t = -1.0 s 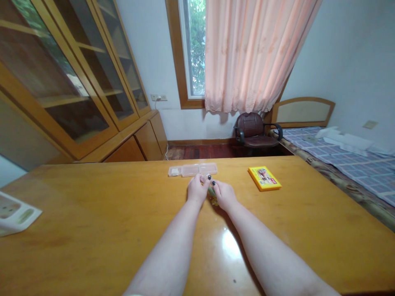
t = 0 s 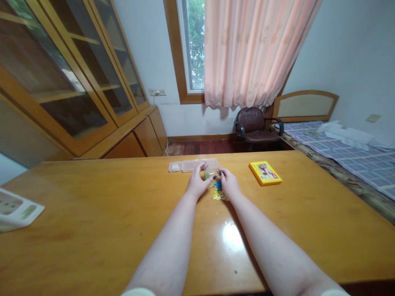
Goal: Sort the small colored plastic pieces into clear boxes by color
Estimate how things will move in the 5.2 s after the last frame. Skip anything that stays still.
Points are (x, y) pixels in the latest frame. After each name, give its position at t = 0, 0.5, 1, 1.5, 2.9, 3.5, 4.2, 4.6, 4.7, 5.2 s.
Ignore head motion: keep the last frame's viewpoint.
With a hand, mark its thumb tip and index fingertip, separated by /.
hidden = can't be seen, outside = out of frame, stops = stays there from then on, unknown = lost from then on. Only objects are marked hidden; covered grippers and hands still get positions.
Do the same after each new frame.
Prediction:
clear rectangular plastic box: (211, 175) (211, 173) (212, 171) (208, 171) (230, 168) (231, 165) (219, 164) stops
small clear plastic box: (175, 167) (175, 167) (175, 167) (175, 167) (175, 167) (175, 167) (168, 167) (165, 167) stops
clear rectangular plastic box: (190, 166) (190, 166) (190, 166) (190, 166) (190, 166) (190, 166) (184, 166) (181, 166) stops
clear rectangular plastic box: (209, 163) (209, 163) (209, 163) (209, 163) (209, 163) (209, 163) (201, 164) (198, 165) (194, 164) (194, 164)
left hand: (213, 177)/(206, 164) (215, 182)/(212, 165) (215, 180)/(209, 163) (210, 173)/(201, 163) (195, 172)/(184, 166) (189, 171)/(180, 164) (182, 171)/(174, 166) (182, 171)/(174, 166) (182, 171)/(174, 165) (179, 168)/(172, 163)
right hand: (222, 174)/(217, 171) (223, 174)/(218, 172) (222, 175)/(218, 169) (214, 178)/(214, 170) (235, 174)/(232, 168) (226, 175)/(227, 167) (219, 177)/(218, 167) (216, 178)/(215, 167) (216, 179)/(214, 166) (248, 171)/(262, 165)

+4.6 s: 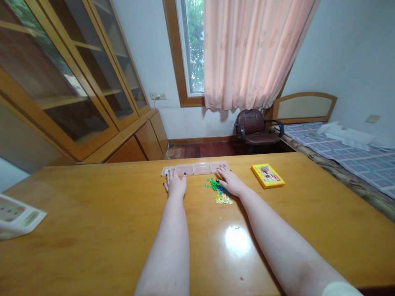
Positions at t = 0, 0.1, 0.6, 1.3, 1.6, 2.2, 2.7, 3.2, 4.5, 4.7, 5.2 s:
yellow hinged case with picture: (267, 175) (267, 175) (265, 172) (213, 172) (214, 172) (212, 170) (213, 165) (214, 164) (214, 163) (215, 163) (205, 171)
left hand: (184, 174)/(176, 169) (184, 174)/(176, 169) (181, 171)/(174, 166) (213, 181)/(214, 173) (213, 181)/(214, 174) (204, 174)/(204, 168) (200, 174)/(199, 167) (200, 175)/(199, 167) (200, 176)/(199, 165) (204, 175)/(203, 166) (194, 173)/(194, 159)
right hand: (219, 181)/(217, 170) (218, 182)/(216, 169) (250, 173)/(264, 167) (213, 184)/(215, 165) (214, 184)/(217, 164) (220, 180)/(221, 162) (229, 169)/(225, 168) (231, 168)/(228, 167) (234, 168)/(230, 166) (231, 168)/(228, 168) (220, 171)/(217, 171)

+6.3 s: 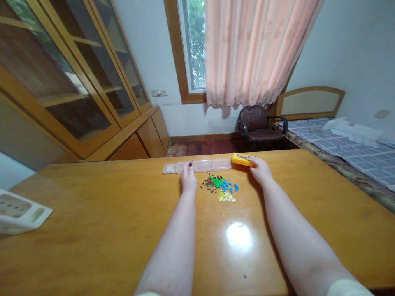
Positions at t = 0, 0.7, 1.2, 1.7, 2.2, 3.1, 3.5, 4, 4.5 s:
left hand: (190, 165)/(192, 162) (190, 170)/(180, 167) unknown
right hand: (250, 166)/(244, 158) (254, 169)/(248, 162) (249, 168)/(245, 163) (247, 169)/(242, 164) (248, 171)/(242, 164) (247, 170)/(241, 165) (227, 174)/(224, 171) (217, 179)/(219, 175) (215, 185)/(211, 176)

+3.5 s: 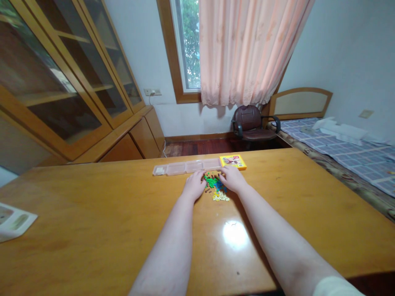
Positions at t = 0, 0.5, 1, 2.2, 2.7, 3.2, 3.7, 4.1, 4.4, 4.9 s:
pile of small colored plastic pieces: (215, 186) (213, 186) (210, 185) (217, 187) (220, 189) (221, 188) (223, 188) (221, 190) stops
left hand: (203, 181)/(207, 172) (204, 182)/(206, 172) (202, 181)/(206, 174) (220, 194)/(220, 177) (225, 199)/(221, 177) (223, 190)/(222, 181) (222, 190)/(221, 187) (220, 185)/(219, 186) (220, 186)/(220, 182) (228, 200)/(228, 184)
right hand: (221, 174)/(218, 171) (211, 180)/(213, 175) (209, 185)/(205, 177) (222, 175)/(217, 176) (232, 167)/(226, 169) (231, 169)/(225, 171) (230, 169)/(225, 172) (232, 167)/(226, 171) (231, 167)/(225, 168) (237, 167)/(231, 167)

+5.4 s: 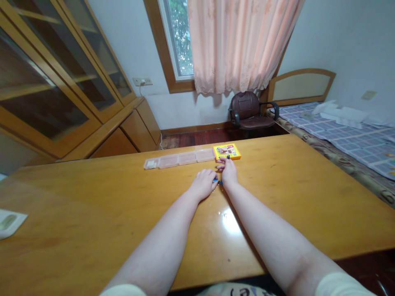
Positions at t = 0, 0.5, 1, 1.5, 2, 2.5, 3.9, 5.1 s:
pile of small colored plastic pieces: (216, 181) (219, 184) (213, 186) (207, 181) (213, 184) stops
left hand: (217, 182)/(216, 180) (220, 185)/(221, 181) (213, 181)/(213, 181) (207, 182)/(203, 172) (212, 182)/(212, 178) (207, 178)/(205, 180) (209, 180)/(205, 180) (210, 183)/(211, 173)
right hand: (226, 158)/(221, 159) (237, 155)/(229, 156) (233, 156)/(224, 159) (211, 164)/(206, 164) (226, 158)/(219, 160) (229, 157)/(220, 161) (225, 157)/(218, 163) (220, 159)/(214, 162)

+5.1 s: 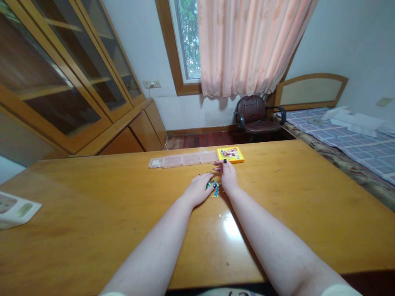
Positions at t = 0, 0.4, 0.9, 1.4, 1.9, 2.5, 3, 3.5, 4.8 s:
pile of small colored plastic pieces: (214, 187) (204, 188) (209, 182) (209, 188) (214, 188) (212, 189) (213, 187) (211, 189) (210, 183)
left hand: (213, 185)/(214, 175) (229, 208)/(233, 192) (221, 191)/(222, 189) (204, 178)/(205, 171) (218, 189)/(219, 186) (212, 181)/(215, 179) (215, 187)/(217, 177) (209, 177)/(212, 170) (200, 169)/(202, 167)
right hand: (224, 161)/(217, 164) (238, 159)/(232, 160) (227, 159)/(219, 164) (224, 160)/(218, 164) (222, 161)/(216, 166) (222, 161)/(216, 167) (223, 160)/(217, 166) (220, 162)/(216, 167) (218, 166)/(216, 168)

